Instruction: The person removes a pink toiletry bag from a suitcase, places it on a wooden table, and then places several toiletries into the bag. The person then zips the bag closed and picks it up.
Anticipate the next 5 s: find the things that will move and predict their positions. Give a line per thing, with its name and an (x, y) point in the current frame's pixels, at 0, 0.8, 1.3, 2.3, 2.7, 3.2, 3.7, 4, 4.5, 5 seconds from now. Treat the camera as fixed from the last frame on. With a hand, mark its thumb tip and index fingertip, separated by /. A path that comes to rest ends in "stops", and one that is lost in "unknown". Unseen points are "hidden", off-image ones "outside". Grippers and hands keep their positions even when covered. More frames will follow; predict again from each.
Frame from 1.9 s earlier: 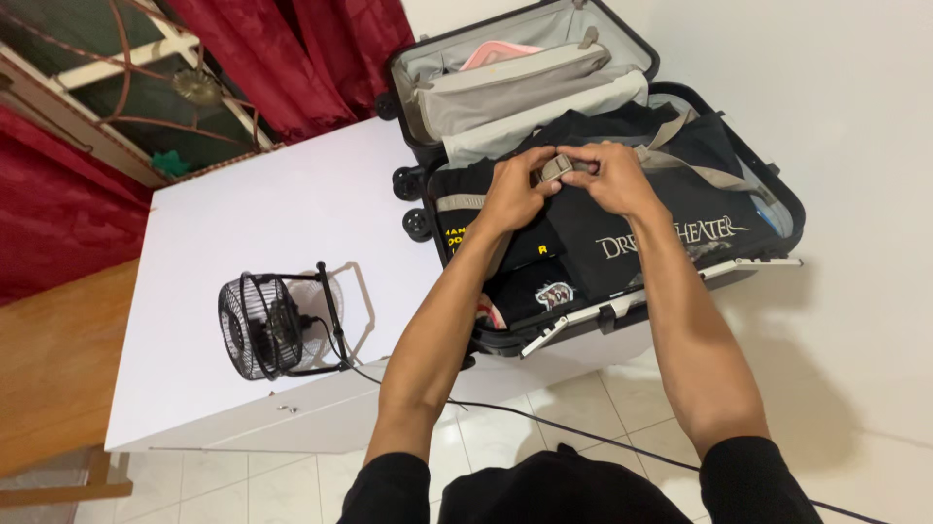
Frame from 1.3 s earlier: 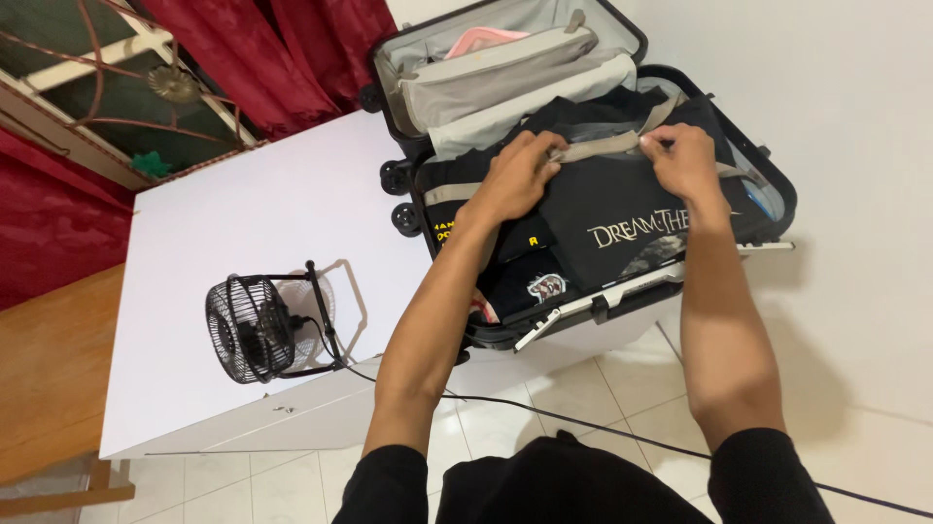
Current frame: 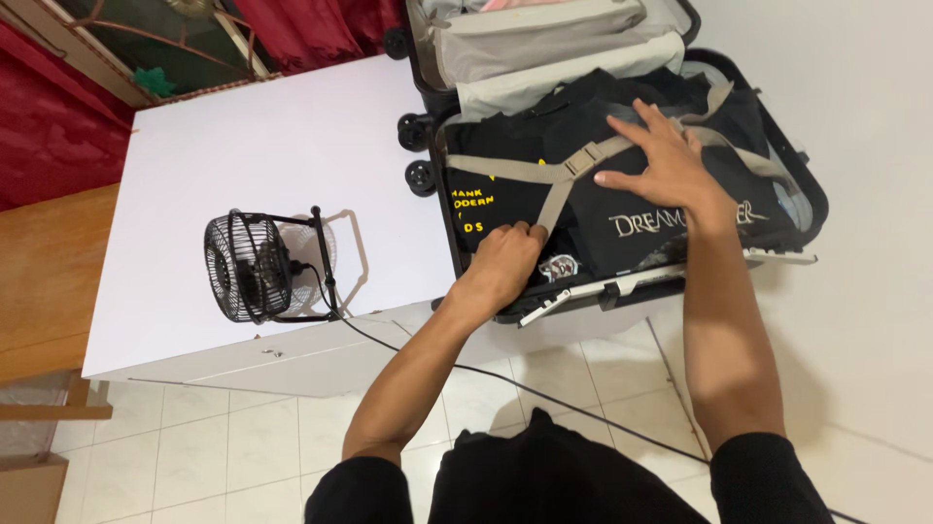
pink toiletry bag: (503, 4) (503, 4) (503, 4) (503, 4) (503, 4) outside outside outside (545, 31) (370, 417)
grey zippered pouch: (536, 36) (536, 36) (536, 36) (598, 45) (622, 58) (617, 44) (626, 29) (652, 24) (540, 114) hidden
beige suitcase strap with buckle: (582, 160) (611, 166) (611, 166) (611, 166) (611, 166) (611, 166) (611, 166) (611, 166) (611, 166) hidden
left hand: (520, 250)/(534, 237) (565, 194)/(570, 154) (456, 72)/(463, 68) (586, 157)/(579, 143) (559, 144)/(590, 154) (563, 65)/(582, 50) outside outside (441, 16)/outside (397, 270)/(401, 257)
right hand: (600, 186)/(612, 123) (605, 154)/(615, 122) (596, 115)/(618, 89) (634, 18)/(661, 5) (602, 91)/(617, 64) (569, 103)/(610, 53) (573, 101)/(607, 53) (576, 90)/(615, 47) (693, 29)/(645, 5) (570, 230)/(566, 183)

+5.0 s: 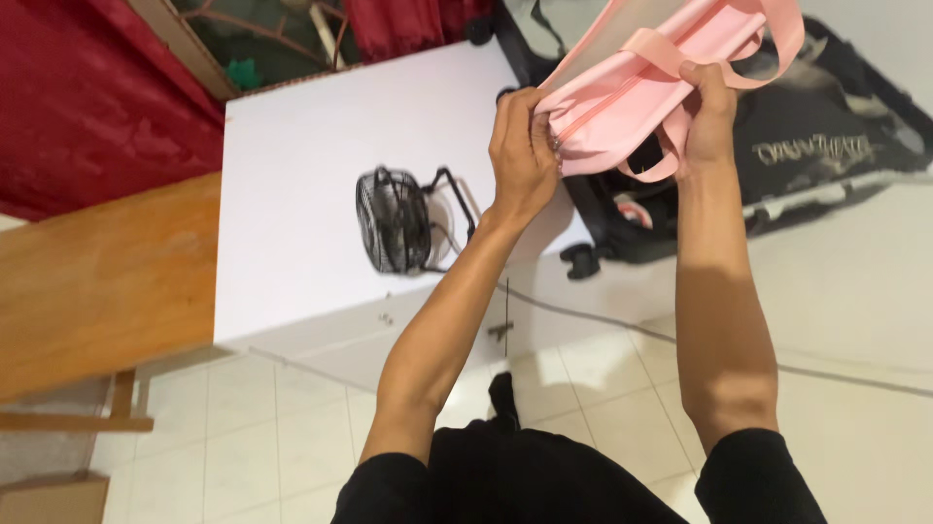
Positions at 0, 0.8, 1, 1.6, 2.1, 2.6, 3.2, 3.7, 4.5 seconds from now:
pink toiletry bag: (649, 76) outside outside outside outside outside outside outside outside
left hand: (540, 111)/(545, 97) outside/(299, 512) outside outside outside/(8, 515) outside outside outside outside
right hand: (692, 68)/(676, 42) (419, 425)/(423, 377) (327, 466)/(332, 433) outside/(111, 523) (19, 502)/(33, 470) outside outside (5, 218)/(12, 204) (48, 179)/(38, 171)

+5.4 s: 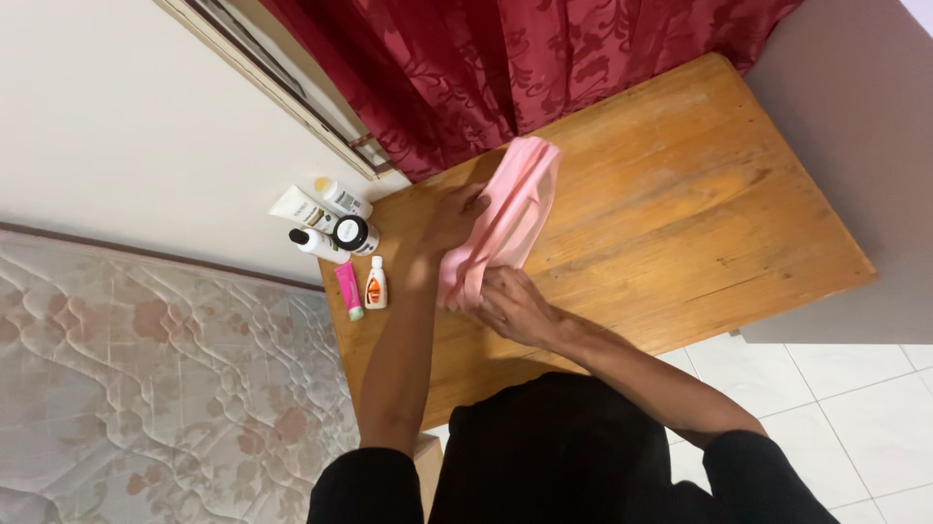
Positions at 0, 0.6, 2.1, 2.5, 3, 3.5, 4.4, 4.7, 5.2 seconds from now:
pink toiletry bag: (506, 218) (552, 204) (549, 207) (553, 208) (557, 202) (560, 200) (546, 205) (538, 203) (547, 205)
left hand: (489, 198)/(492, 185) (526, 188)/(527, 160) (436, 242)/(431, 240) (439, 249)/(433, 241) (447, 241)/(445, 229) (453, 238)/(456, 230) (496, 226)/(493, 208) (601, 228)/(581, 168) (597, 211)/(597, 178)
right hand: (476, 315)/(471, 293) (535, 211)/(547, 201) (450, 247)/(443, 235) (449, 246)/(444, 235) (460, 236)/(457, 234) (477, 234)/(478, 225) (600, 177)/(608, 168) (610, 174)/(609, 166) (650, 169)/(655, 164)

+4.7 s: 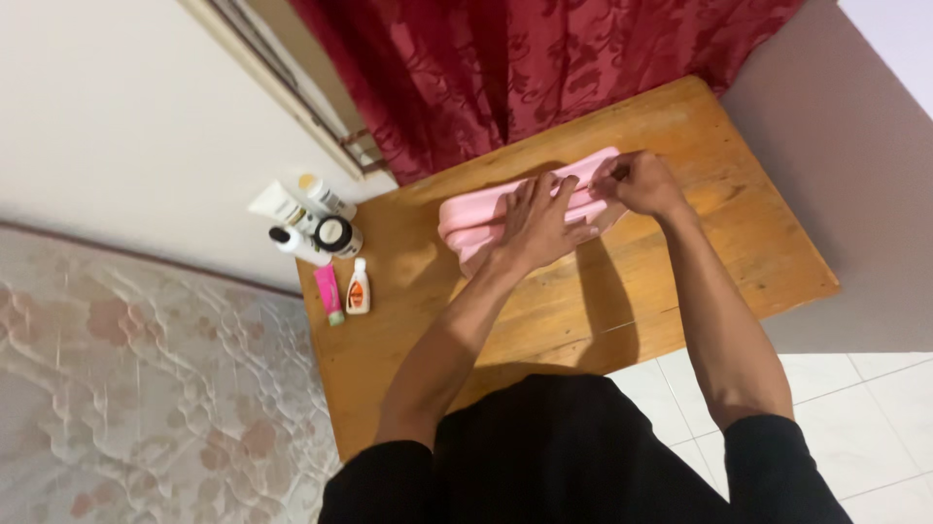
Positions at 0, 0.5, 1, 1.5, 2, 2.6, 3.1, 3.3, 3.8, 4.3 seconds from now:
pink toiletry bag: (528, 211) (536, 213) (538, 224) (550, 218) (535, 212) (532, 217) (540, 206) (533, 210) stops
left hand: (592, 235)/(574, 177) (587, 219)/(587, 188) (570, 247)/(580, 210) (578, 207)/(582, 213) (515, 197)/(520, 156) (491, 208)/(520, 188) (480, 236)/(485, 220) (426, 250)/(424, 242) (329, 304)/(325, 301) (308, 265)/(285, 240)
right hand: (600, 184)/(599, 177) (636, 182)/(640, 178) (630, 194)/(626, 202) (610, 188)/(615, 187) (603, 248)/(609, 249) (588, 246)/(602, 247) (510, 239)/(522, 240) (458, 273)/(463, 266) (389, 315)/(392, 314) (344, 268)/(343, 250)

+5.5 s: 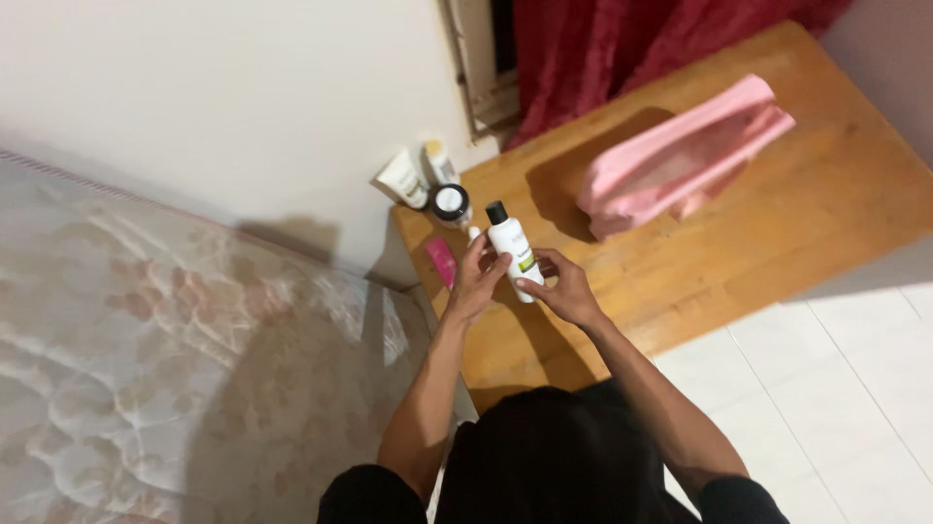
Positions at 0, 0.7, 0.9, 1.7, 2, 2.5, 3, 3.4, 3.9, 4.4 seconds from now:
pink toiletry bag: (682, 160) (682, 160) (682, 160) (682, 160) (671, 153) (652, 145) (645, 146) (646, 150) (659, 156) (670, 138)
white bottle with black cap: (515, 253) (559, 273) (573, 260) (703, 105) (701, 118) (718, 120) (693, 133) (697, 135) (703, 134) (697, 123)
left hand: (508, 257)/(505, 232) (550, 288)/(550, 256) (566, 274)/(565, 238) (776, 90)/(751, 40) (763, 106)/(758, 63) (785, 103)/(785, 70) (738, 112)/(751, 89) (759, 83)/(763, 90) (738, 125)/(744, 104) (596, 201)/(594, 195)
right hand: (519, 283)/(528, 254) (566, 301)/(570, 271) (580, 291)/(591, 251) (745, 124)/(760, 75) (763, 115)/(765, 95) (763, 115)/(762, 88) (761, 110)/(752, 96) (761, 109)/(752, 98) (786, 99)/(789, 96) (653, 183)/(656, 182)

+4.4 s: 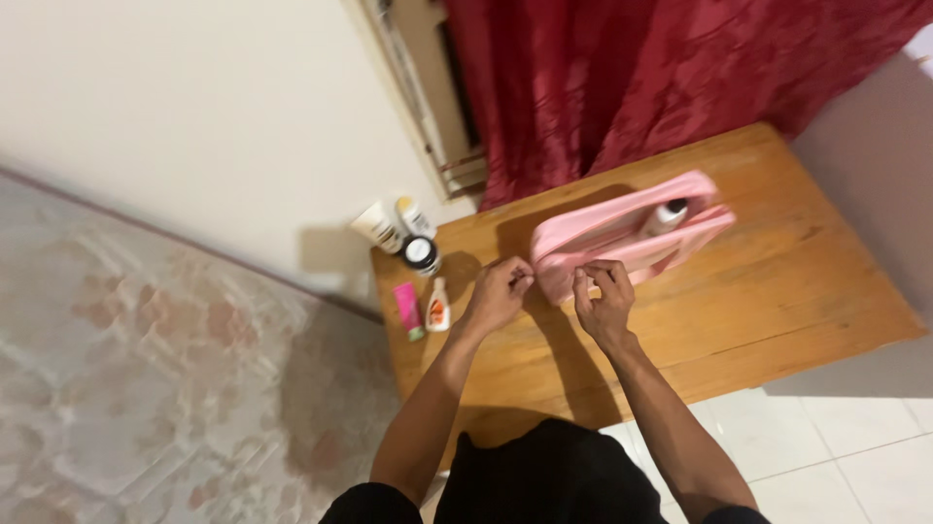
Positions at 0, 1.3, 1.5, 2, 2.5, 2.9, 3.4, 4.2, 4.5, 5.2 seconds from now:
pink toiletry bag: (630, 237) (630, 237) (630, 237) (630, 237) (630, 237) (630, 237) (630, 237) (617, 214) (616, 211) (622, 205)
round jar with black lid: (420, 255) (424, 250) (417, 250) (442, 257) (497, 254) (571, 230) (626, 198) (636, 217) (629, 213) (632, 220)
left hand: (531, 278)/(529, 272) (405, 245)/(393, 239) (405, 240)/(393, 232) (422, 263)/(417, 245) (479, 266)/(474, 231) (557, 239)/(550, 202) (626, 191)/(614, 175) (636, 221)/(627, 191) (639, 209)/(640, 204) (634, 221)/(635, 219)
right hand: (580, 269)/(583, 268) (425, 262)/(437, 237) (420, 265)/(427, 236) (441, 278)/(456, 247) (497, 281)/(518, 250) (578, 256)/(600, 222) (688, 196)/(686, 180) (693, 203)/(685, 197) (697, 200)/(694, 204) (701, 198)/(697, 203)

